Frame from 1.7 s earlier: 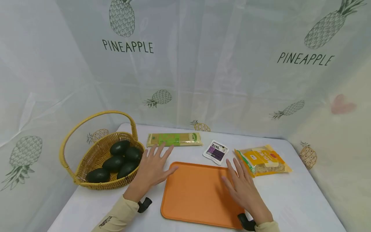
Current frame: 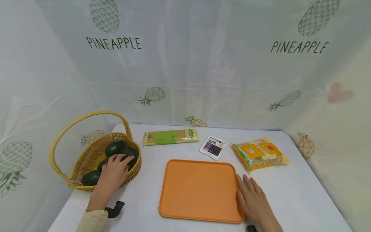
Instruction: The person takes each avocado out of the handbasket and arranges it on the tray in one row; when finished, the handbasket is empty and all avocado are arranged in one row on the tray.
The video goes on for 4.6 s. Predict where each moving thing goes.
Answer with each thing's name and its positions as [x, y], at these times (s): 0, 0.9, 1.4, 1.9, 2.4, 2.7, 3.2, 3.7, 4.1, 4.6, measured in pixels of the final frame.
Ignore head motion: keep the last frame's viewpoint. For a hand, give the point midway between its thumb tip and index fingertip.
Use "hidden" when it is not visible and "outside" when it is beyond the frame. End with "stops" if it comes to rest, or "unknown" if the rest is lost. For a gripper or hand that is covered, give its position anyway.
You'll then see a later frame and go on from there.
dark green avocado: hidden [125, 167] [122, 166] [123, 156] [129, 155] [142, 159] [152, 166] [164, 178] [170, 178] [170, 176]
left hand: [129, 164] [127, 169] [125, 167] [123, 157] [128, 153] [140, 156] [152, 164] [167, 176] [175, 178] [176, 176]
right hand: [239, 186] [240, 190] [241, 199] unknown

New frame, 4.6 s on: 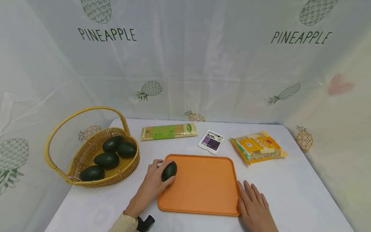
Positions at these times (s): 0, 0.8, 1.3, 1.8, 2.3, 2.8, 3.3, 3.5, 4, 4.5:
dark green avocado: [92, 173] [92, 173] [92, 173] [92, 173] [94, 171] [96, 169] [98, 167] [99, 168] [99, 165] [113, 151]
left hand: [174, 171] [156, 162] [134, 154] [116, 160] [102, 165] [100, 169] [100, 170] [100, 170] [103, 164] [112, 151]

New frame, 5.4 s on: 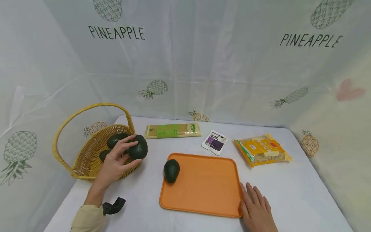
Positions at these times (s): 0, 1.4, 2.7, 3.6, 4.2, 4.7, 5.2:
dark green avocado: [137, 147] [168, 158] [188, 166] [188, 170] stops
left hand: [137, 155] [172, 165] [194, 176] [195, 180] [198, 180] [196, 166] [185, 161]

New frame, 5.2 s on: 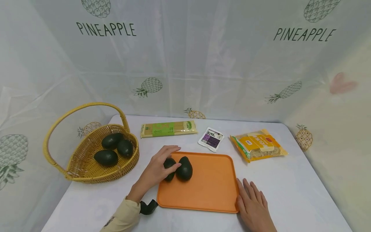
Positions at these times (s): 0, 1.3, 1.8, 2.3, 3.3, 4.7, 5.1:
dark green avocado: [106, 158] [106, 158] [106, 158] [110, 155] [111, 156] [136, 151] [145, 152]
left hand: [181, 159] [135, 151] [116, 149] [108, 156] [112, 155] [134, 158] [143, 160]

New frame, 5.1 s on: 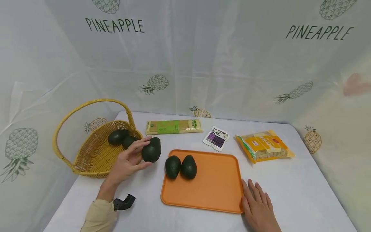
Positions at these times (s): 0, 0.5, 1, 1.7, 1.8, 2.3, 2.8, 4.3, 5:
dark green avocado: [151, 150] [159, 152] [167, 154] [177, 157] [180, 157] [189, 161] [199, 163] [206, 169] [205, 169]
left hand: [149, 157] [158, 159] [167, 162] [180, 165] [183, 165] [194, 168] [204, 172] [215, 178] [218, 170]

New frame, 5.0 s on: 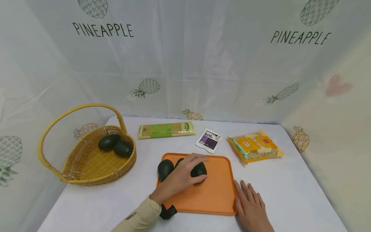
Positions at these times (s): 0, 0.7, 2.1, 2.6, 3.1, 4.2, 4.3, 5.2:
dark green avocado: [123, 149] [123, 149] [123, 149] [123, 149] [124, 148] [121, 148] [120, 147] [126, 140]
left hand: [211, 171] [194, 161] [140, 142] [128, 142] [123, 147] [123, 147] [122, 146] [124, 143]

